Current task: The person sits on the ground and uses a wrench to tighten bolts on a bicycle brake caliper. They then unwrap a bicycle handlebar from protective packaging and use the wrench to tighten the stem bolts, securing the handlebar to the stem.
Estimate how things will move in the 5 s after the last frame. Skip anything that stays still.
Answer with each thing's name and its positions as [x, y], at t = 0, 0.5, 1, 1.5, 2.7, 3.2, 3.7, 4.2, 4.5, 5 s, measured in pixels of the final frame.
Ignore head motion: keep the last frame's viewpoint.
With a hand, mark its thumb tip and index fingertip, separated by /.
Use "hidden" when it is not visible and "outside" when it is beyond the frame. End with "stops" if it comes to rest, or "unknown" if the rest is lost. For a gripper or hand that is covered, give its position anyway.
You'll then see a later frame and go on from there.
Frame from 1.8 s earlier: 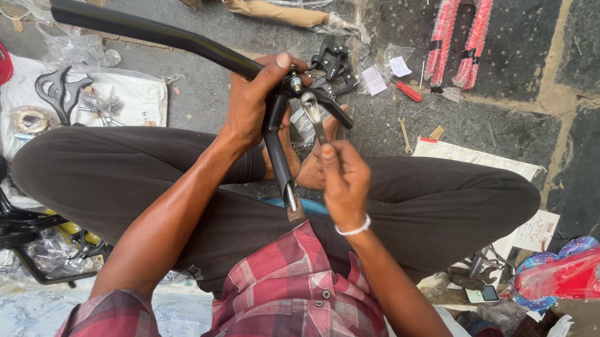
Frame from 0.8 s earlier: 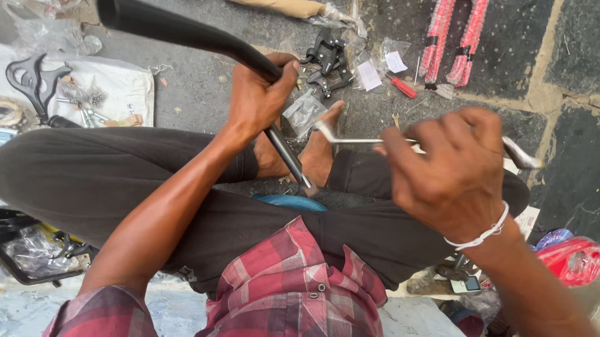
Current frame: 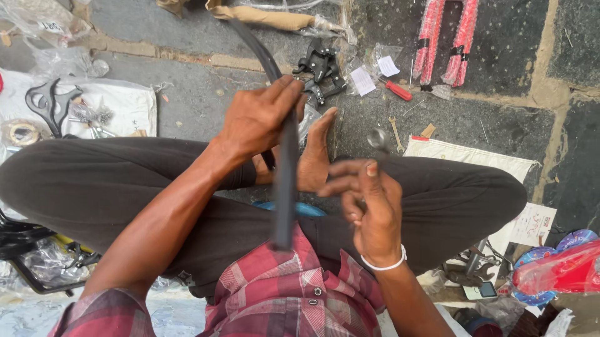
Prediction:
black handlebar with stem: [286, 108] [292, 118] [285, 100] [277, 89] [293, 100] [318, 99] [297, 89] [296, 95] [292, 77] [290, 80]
silver ring wrench: [369, 178] [329, 190] [368, 182] [446, 145] [341, 124] [393, 97] [469, 201] [335, 155] [338, 138] [432, 179]
left hand: [302, 98]/[299, 84] [292, 113]/[301, 91] [269, 63]/[283, 96] [239, 62]/[270, 82] [201, 47]/[236, 71] [301, 111]/[283, 98] [284, 97]/[274, 102] [280, 102]/[268, 104] [279, 92]/[267, 93] [275, 90]/[265, 91]
right hand: [373, 169]/[341, 178] [307, 193]/[292, 166] [349, 203]/[324, 163] [428, 144]/[434, 140] [323, 136]/[344, 127] [376, 108]/[385, 90] [443, 209]/[430, 190] [348, 161]/[352, 159] [357, 155]/[356, 153] [370, 169]/[368, 160]

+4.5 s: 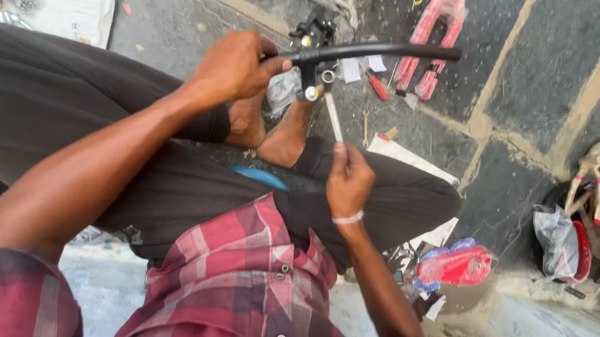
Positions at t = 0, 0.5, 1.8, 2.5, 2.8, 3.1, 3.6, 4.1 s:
black handlebar with stem: [309, 56] [304, 58] [295, 64] [302, 60] [301, 57] [298, 70] [307, 64] [306, 63]
silver ring wrench: [337, 133] [408, 194] [372, 77] [374, 75] [376, 74] stops
left hand: [292, 67]/[276, 63] [287, 63]/[273, 60] [259, 58]/[243, 44] [256, 46]/[255, 21] [228, 34]/[216, 27] [227, 25]/[216, 23] [234, 29]/[230, 26] [265, 60]/[258, 41]
right hand: [351, 155]/[349, 153] [356, 171]/[356, 162] [372, 83]/[377, 98] [373, 80]/[378, 97] [375, 81]/[381, 97] [373, 86]/[383, 100] [379, 88]/[385, 99] [377, 84]/[379, 99]

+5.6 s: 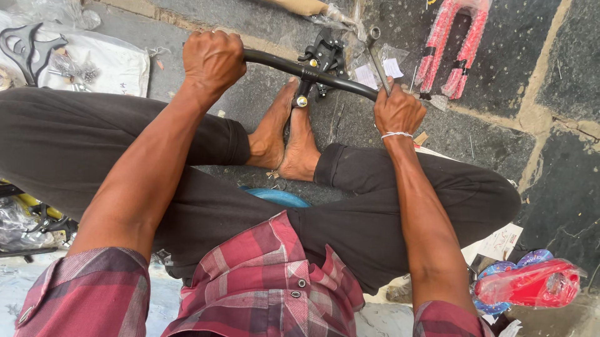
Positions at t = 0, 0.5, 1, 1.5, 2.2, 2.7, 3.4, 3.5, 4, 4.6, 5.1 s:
black handlebar with stem: [309, 75] [309, 74] [313, 65] [268, 60] [254, 66] [260, 68] [267, 72] [270, 70] [274, 69] [279, 64] [281, 74]
silver ring wrench: [384, 81] [386, 78] [397, 86] [519, 93] [354, 54] [312, 109] [327, 80] [307, 104] [314, 51] [356, 48] [346, 118]
left hand: [233, 52]/[226, 54] [294, 93]/[288, 86] [306, 76]/[308, 39] [289, 62]/[285, 43] [263, 47]/[281, 65] [279, 53]/[278, 72] [286, 62]/[285, 79] [288, 57]/[286, 71] [292, 61]/[292, 76] [298, 65]/[296, 73] [300, 68]/[298, 80]
right hand: [387, 83]/[391, 95] [383, 84]/[392, 94] [390, 80]/[395, 84] [496, 92]/[484, 89] [314, 78]/[326, 64] [299, 112]/[297, 109] [315, 80]/[324, 70] [295, 105]/[298, 109] [316, 74]/[321, 59] [324, 78]/[351, 61] [332, 124]/[348, 118]

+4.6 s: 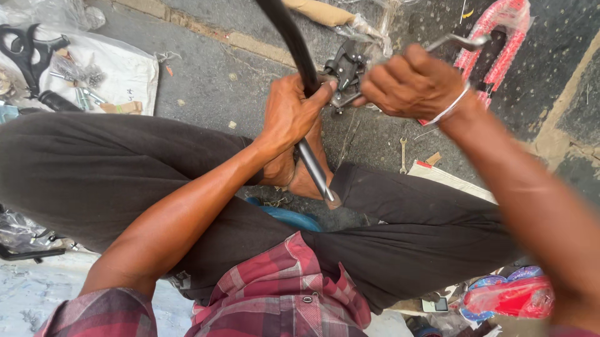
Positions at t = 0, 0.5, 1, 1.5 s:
black handlebar with stem: [310, 82] [311, 93] [314, 95] [305, 88]
silver ring wrench: [394, 73] [375, 143] [393, 92] [348, 119]
left hand: [331, 86]/[326, 91] [333, 89]/[328, 99] [335, 97]/[331, 97] [326, 84]/[325, 90]
right hand: [356, 101]/[386, 85] [361, 149]/[377, 143] [360, 111]/[391, 89] [334, 113]/[350, 122]

